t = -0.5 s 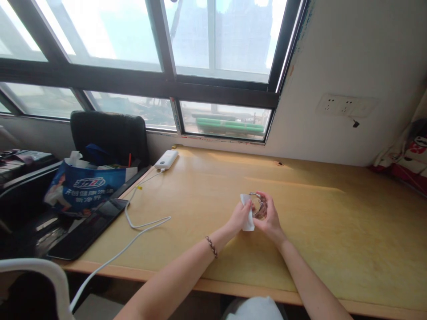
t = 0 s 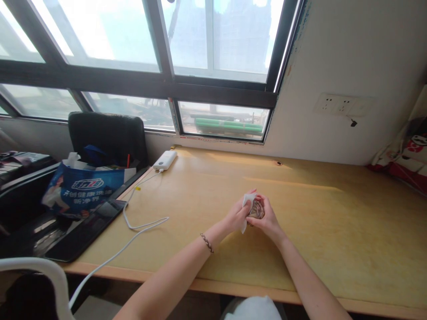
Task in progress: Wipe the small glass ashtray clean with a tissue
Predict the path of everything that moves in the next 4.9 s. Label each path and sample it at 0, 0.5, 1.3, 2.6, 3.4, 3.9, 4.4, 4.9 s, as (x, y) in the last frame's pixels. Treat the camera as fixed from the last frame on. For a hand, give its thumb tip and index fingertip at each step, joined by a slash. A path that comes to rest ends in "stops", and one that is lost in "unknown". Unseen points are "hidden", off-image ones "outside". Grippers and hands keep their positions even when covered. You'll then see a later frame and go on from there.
small glass ashtray: (256, 207) (260, 206) (253, 210) (255, 205) (263, 209) (263, 210) (262, 208) (266, 202)
white tissue: (247, 206) (253, 209) (249, 196) (248, 201) (251, 196) (255, 201) (249, 197) (260, 200)
left hand: (252, 202)/(257, 193) (257, 208)/(268, 200) (250, 201)/(253, 199) (248, 196)/(256, 199) (255, 214)/(261, 212) (256, 209)/(255, 224) (255, 215)/(254, 219) (258, 214)/(269, 206)
right hand: (248, 218)/(255, 196) (259, 206)/(262, 194) (255, 211)/(256, 195) (249, 215)/(255, 193) (271, 200)/(258, 197) (269, 202)/(257, 199) (268, 201)/(258, 198) (268, 199)/(266, 193)

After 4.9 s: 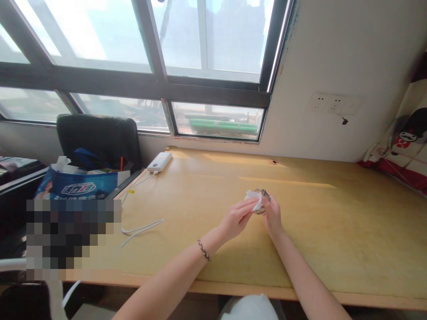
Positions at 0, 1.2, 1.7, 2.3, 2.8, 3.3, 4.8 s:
small glass ashtray: (261, 201) (255, 213) (260, 202) (258, 200) (250, 201) (245, 198) (308, 183)
white tissue: (254, 199) (249, 196) (248, 202) (239, 208) (246, 216) (238, 210) (243, 205)
left hand: (253, 213)/(263, 205) (246, 205)/(255, 200) (243, 203)/(246, 208) (239, 199)/(241, 200) (242, 195)/(250, 198) (238, 194)/(243, 198) (245, 201)/(246, 195)
right hand: (262, 198)/(260, 192) (260, 198)/(250, 203) (268, 195)/(261, 194) (262, 198)/(260, 191) (255, 199)/(251, 193) (245, 211)/(242, 203) (309, 190)/(309, 187)

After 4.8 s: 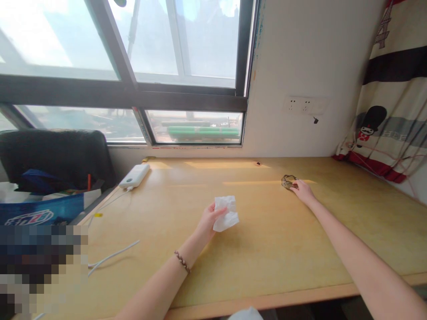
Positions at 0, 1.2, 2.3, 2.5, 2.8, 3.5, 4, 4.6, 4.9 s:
white tissue: (226, 213) (232, 208) (232, 219) (232, 223) (236, 216) (235, 208) (233, 206) stops
left hand: (228, 209)/(229, 203) (223, 207)/(226, 204) (231, 214)/(231, 215) (233, 216)/(234, 218) (227, 210)/(229, 216) (230, 209)/(228, 205) (229, 210)/(230, 210) (224, 206)/(226, 205) (225, 208)/(223, 209)
right hand: (291, 188)/(292, 186) (241, 208)/(240, 204) (239, 210)/(238, 203) (235, 214)/(235, 215) (243, 205)/(244, 204) (247, 200)/(247, 203) (243, 203)/(244, 200) (239, 208)/(238, 204) (243, 203)/(241, 201)

